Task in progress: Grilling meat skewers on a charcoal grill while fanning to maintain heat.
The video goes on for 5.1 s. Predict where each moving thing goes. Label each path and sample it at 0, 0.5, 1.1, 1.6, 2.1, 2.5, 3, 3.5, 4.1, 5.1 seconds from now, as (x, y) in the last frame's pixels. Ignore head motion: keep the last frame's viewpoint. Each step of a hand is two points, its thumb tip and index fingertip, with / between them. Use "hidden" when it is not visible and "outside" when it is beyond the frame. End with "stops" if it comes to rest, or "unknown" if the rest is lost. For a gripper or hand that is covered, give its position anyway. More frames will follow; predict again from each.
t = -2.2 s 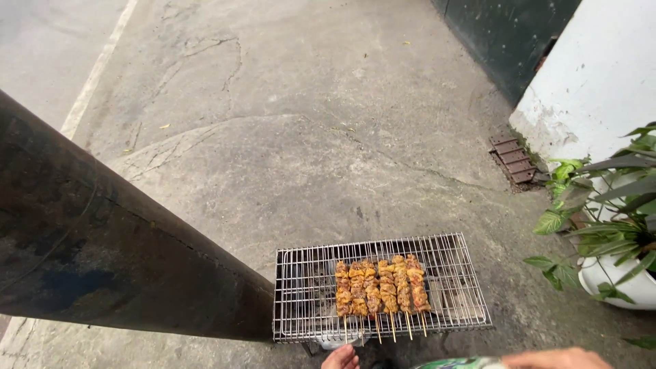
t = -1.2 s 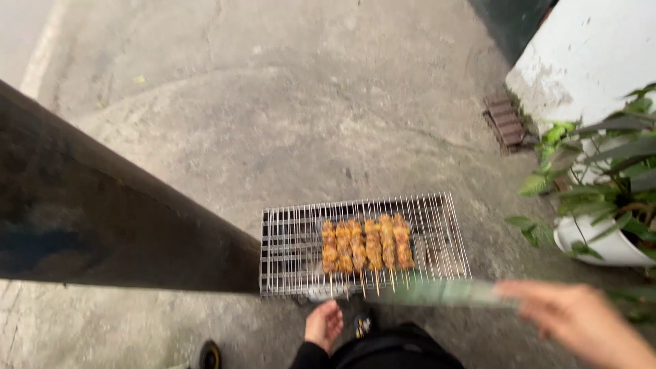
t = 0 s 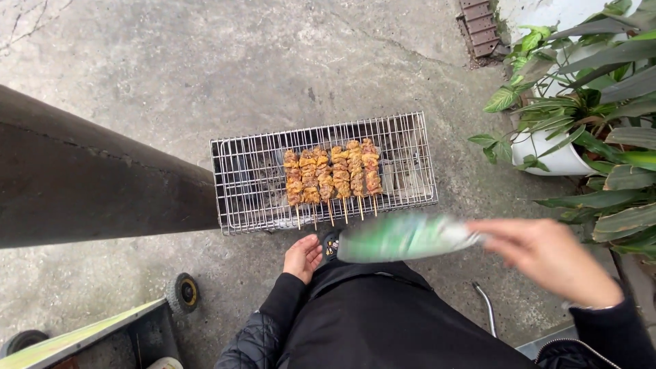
green plastic hand fan: (402, 238) (411, 196) (412, 193) (462, 148) (406, 253) (470, 131) (408, 237) (442, 172) (463, 132) (392, 227)
left hand: (315, 238)/(313, 235) (318, 237)/(316, 235) (319, 237)/(317, 236) (323, 238)/(321, 237) (335, 238)/(334, 236) (344, 230)/(343, 226) (349, 223)/(346, 219) (349, 226)/(349, 221) (337, 232)/(338, 227) (334, 228)/(331, 222)
right hand: (490, 244)/(470, 222) (496, 233)/(479, 210) (495, 232)/(474, 211) (512, 219)/(497, 195) (492, 244)/(473, 229) (518, 215)/(504, 189) (499, 241)/(480, 222) (519, 227)/(501, 205) (522, 217)/(508, 193) (487, 240)/(467, 218)

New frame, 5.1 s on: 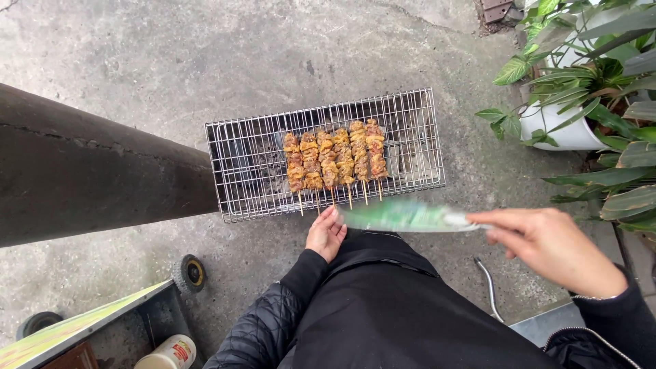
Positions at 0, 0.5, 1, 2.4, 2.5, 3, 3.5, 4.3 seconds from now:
green plastic hand fan: (400, 216) (489, 105) (404, 239) (444, 146) (425, 157) (462, 155) (477, 142) (395, 216)
left hand: (337, 213)/(334, 207) (335, 209)/(335, 205) (326, 221)/(326, 217) (321, 217)/(319, 210) (321, 215)/(320, 208) (319, 211)/(319, 207) (303, 216)/(298, 211) (305, 212)/(304, 206)
right hand: (501, 231)/(480, 207) (540, 196)/(525, 171) (497, 227)/(477, 214) (517, 196)/(503, 174) (513, 201)/(497, 181) (519, 201)/(503, 175) (520, 205)/(504, 181) (499, 227)/(479, 202)

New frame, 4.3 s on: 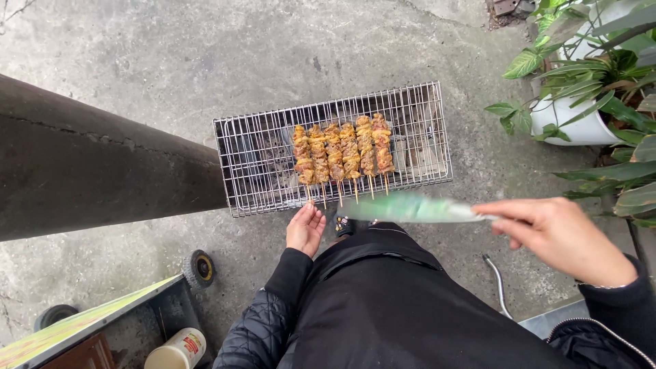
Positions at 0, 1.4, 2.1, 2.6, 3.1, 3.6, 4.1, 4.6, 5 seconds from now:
green plastic hand fan: (402, 209) (509, 104) (334, 267) (318, 243) (251, 171) (281, 214) (320, 257) (301, 203) (323, 233)
left hand: (312, 206)/(312, 201) (374, 260)/(379, 251) (258, 318)/(282, 301) (234, 273)/(254, 254) (217, 238)/(230, 217) (225, 251)/(248, 234) (247, 253)/(267, 244) (229, 238)/(250, 223) (248, 247)/(268, 236)
right hand: (508, 220)/(487, 194) (519, 201)/(508, 182) (401, 230)/(392, 230) (376, 201)/(376, 202) (373, 194)/(375, 195) (371, 195)/(369, 196) (368, 193)/(371, 201) (391, 196)/(389, 195) (388, 189)/(385, 187)

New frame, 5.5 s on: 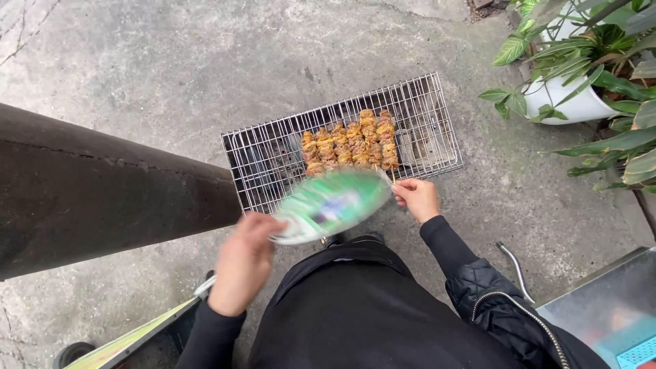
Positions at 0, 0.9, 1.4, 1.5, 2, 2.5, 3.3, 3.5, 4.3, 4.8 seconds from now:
green plastic hand fan: (331, 204) (349, 242) (278, 174) (329, 216) (285, 177) (305, 194) (350, 252) (297, 189) (295, 167) (358, 238)
left hand: (267, 241)/(279, 223) (265, 256)/(288, 239) (241, 238)/(252, 216) (259, 245)/(273, 228) (237, 239)/(252, 219) (250, 237)/(270, 220) (266, 253)/(289, 239) (241, 239)/(258, 223) (250, 230)/(271, 215) (280, 247)/(300, 238)
right hand: (393, 188)/(393, 187) (403, 186)/(400, 190) (393, 176)/(390, 172) (392, 173)/(385, 169) (395, 215)/(387, 214) (384, 198)/(384, 198) (383, 187)/(388, 194) (389, 201)/(396, 203) (403, 228)/(402, 234) (403, 190)/(400, 187)

